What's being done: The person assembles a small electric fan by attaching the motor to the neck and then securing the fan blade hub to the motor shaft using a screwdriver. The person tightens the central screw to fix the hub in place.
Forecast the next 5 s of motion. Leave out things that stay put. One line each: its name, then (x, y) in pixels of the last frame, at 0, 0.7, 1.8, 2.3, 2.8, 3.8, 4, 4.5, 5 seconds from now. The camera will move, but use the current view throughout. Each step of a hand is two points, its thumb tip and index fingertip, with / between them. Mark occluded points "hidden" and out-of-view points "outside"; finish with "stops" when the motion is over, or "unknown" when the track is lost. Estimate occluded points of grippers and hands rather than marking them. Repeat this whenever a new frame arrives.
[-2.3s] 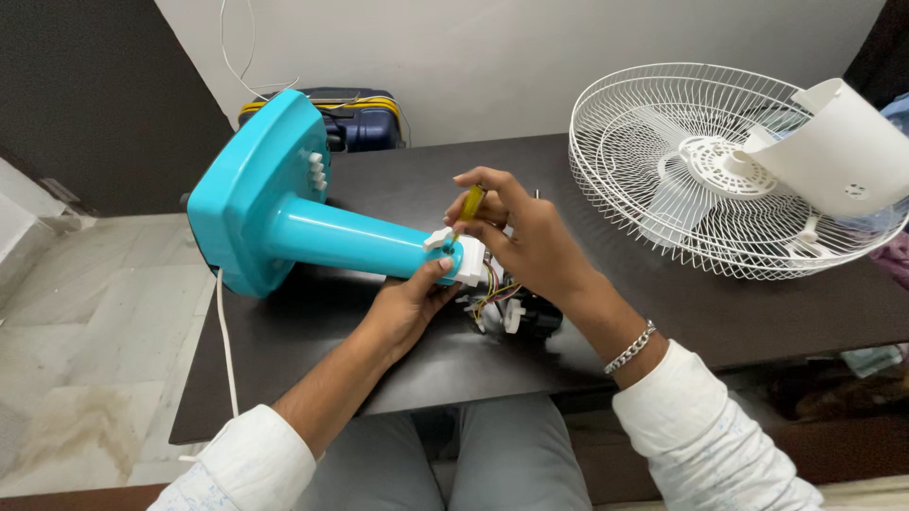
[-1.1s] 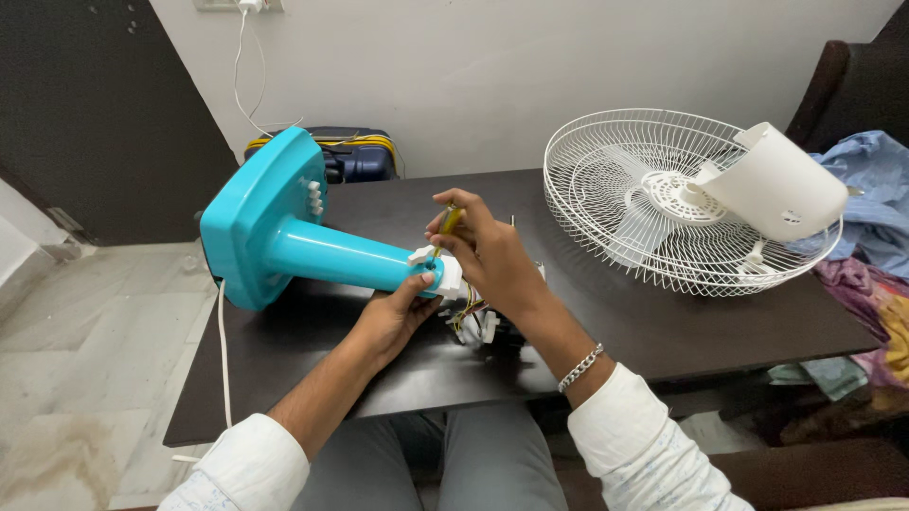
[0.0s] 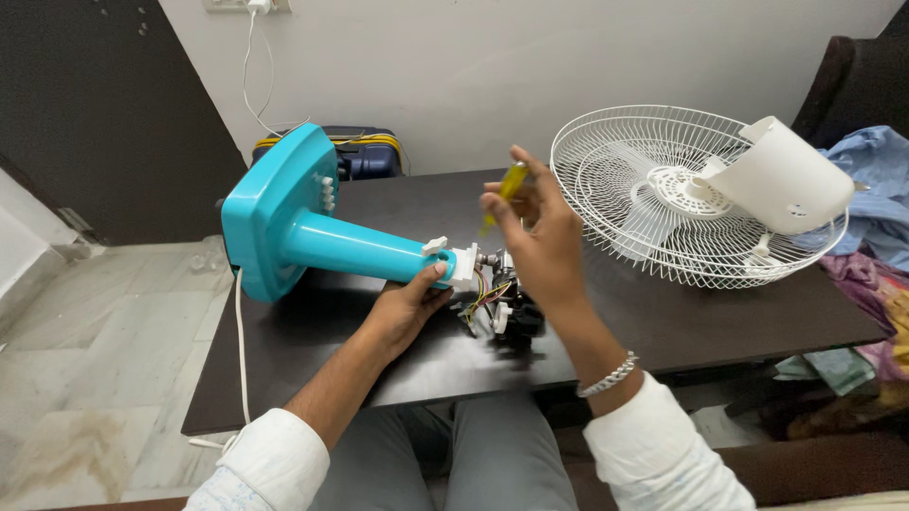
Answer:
turquoise fan stand with motor: (341, 246) (351, 247) (342, 247) (331, 233) (323, 205) (275, 174) (271, 173) (272, 157) (289, 168)
yellow screwdriver: (507, 189) hidden (586, 254) (580, 254) (577, 253) (544, 272) (542, 273) (538, 268) (533, 268)
left hand: (439, 267)/(441, 255) (407, 287)/(395, 220) (403, 275)/(398, 226) (398, 255)/(392, 204) (388, 226)/(372, 180) (291, 159)/(281, 146) (289, 158)/(281, 146) (298, 154)/(284, 141) (333, 185)/(316, 131)
right hand: (487, 198)/(509, 152) (595, 280)/(577, 265) (598, 232)/(581, 214) (624, 212)/(547, 212) (549, 245)/(547, 233) (517, 283)/(517, 279) (521, 283)/(518, 279) (522, 285)/(518, 283) (532, 281)/(524, 252)

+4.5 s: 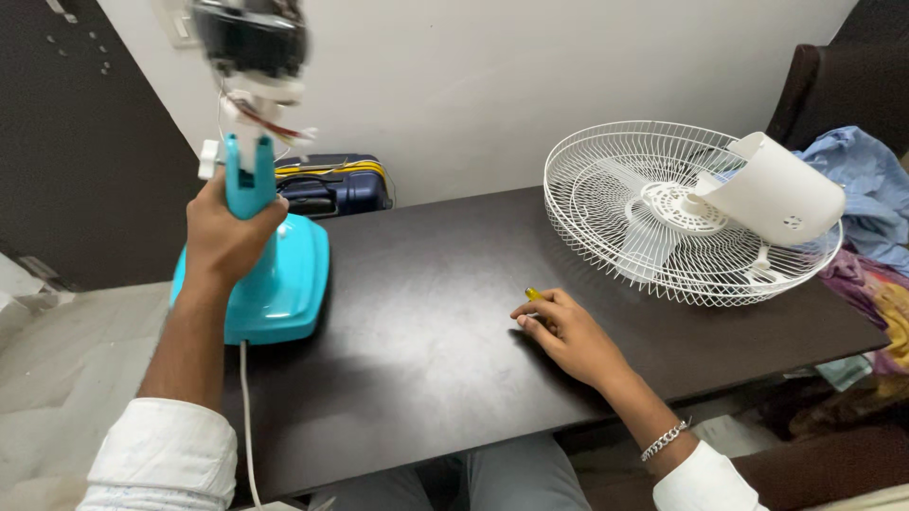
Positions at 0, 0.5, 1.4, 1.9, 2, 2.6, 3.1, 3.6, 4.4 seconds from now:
turquoise fan stand with motor: (251, 210) (270, 222) (283, 248) (302, 293) (302, 295) (308, 306) (328, 305) (319, 313) (305, 318)
yellow screwdriver: (538, 301) (533, 301) (554, 253) (557, 270) (550, 274) (536, 292) (530, 297) (530, 309) (526, 312)
bundled white power cord: (284, 510) (284, 510) (284, 510) (284, 510) (284, 510) (253, 503) (226, 496) (103, 467) hidden
left hand: (279, 206)/(263, 192) (318, 236)/(296, 181) (375, 253)/(357, 228) (368, 307)/(381, 268) (365, 312)/(377, 272) outside (251, 509)/(181, 457) (94, 502)/(100, 492) (410, 407)/(397, 355)
right hand: (524, 321)/(519, 317) (534, 316)/(522, 285) (499, 298)/(538, 237) (508, 318)/(544, 269) (508, 319)/(537, 267) (513, 316)/(531, 279) (515, 294)/(523, 275) (518, 306)/(529, 290) (507, 316)/(522, 296)

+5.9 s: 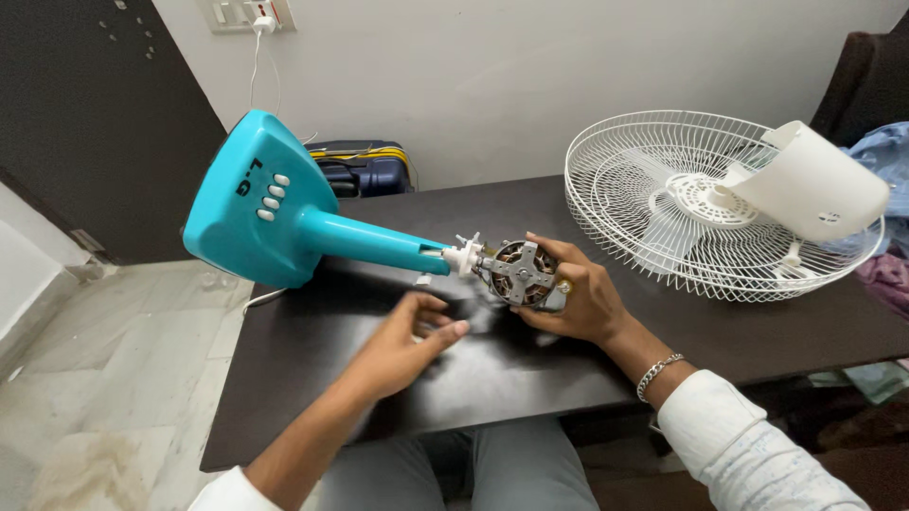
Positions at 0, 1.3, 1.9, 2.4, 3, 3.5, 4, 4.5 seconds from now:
turquoise fan stand with motor: (348, 238) (323, 265) stops
yellow screwdriver: (562, 287) (547, 285) (545, 286) (556, 284) (554, 289) (587, 266) (673, 231) (722, 196)
left hand: (460, 329)/(443, 312) (464, 264)/(463, 252) (481, 277)/(468, 257) (487, 277)/(468, 256) (489, 279)/(460, 255) (487, 273)/(459, 253) (483, 275)/(464, 257) (487, 273)/(470, 257)
right hand: (517, 308)/(549, 271) (507, 310)/(539, 268) (510, 311)/(536, 265) (512, 315)/(543, 262) (512, 313)/(541, 268) (545, 289)/(572, 254) (640, 224)/(660, 215) (700, 211)/(724, 194)

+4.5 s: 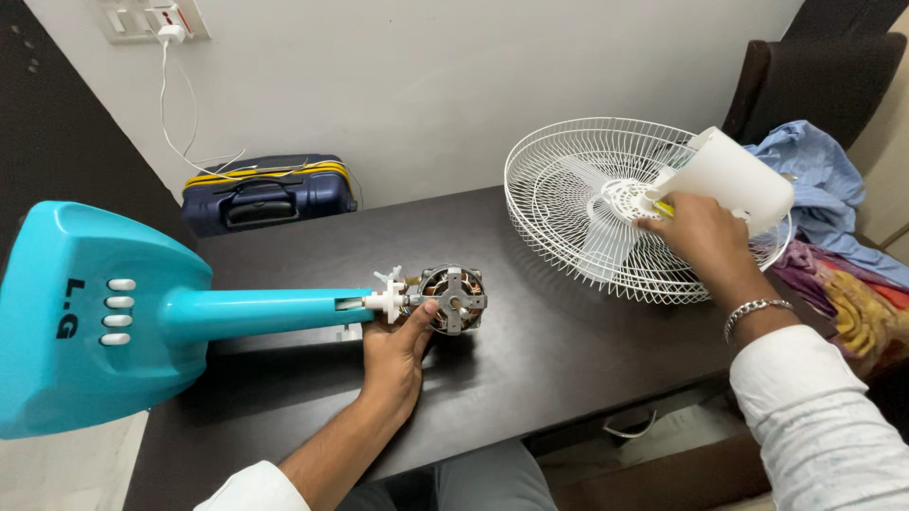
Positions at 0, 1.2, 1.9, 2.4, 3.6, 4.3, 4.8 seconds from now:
yellow screwdriver: (660, 207) (595, 236) (524, 328) (485, 348) (488, 322) stops
round white slotted plastic plate: (636, 202) (547, 235) (483, 300) (457, 315) (451, 301) stops
left hand: (434, 304)/(416, 285) (434, 306)/(410, 287) (429, 303)/(425, 292) (432, 308)/(428, 288) (411, 303)/(421, 290) (391, 305)/(415, 285) (415, 300)/(422, 286)
right hand: (641, 223)/(662, 205) (564, 253)/(554, 211) (525, 329)/(492, 282) (484, 342)/(460, 302) (481, 320)/(460, 287) (479, 321)/(459, 288) (471, 322)/(457, 289)

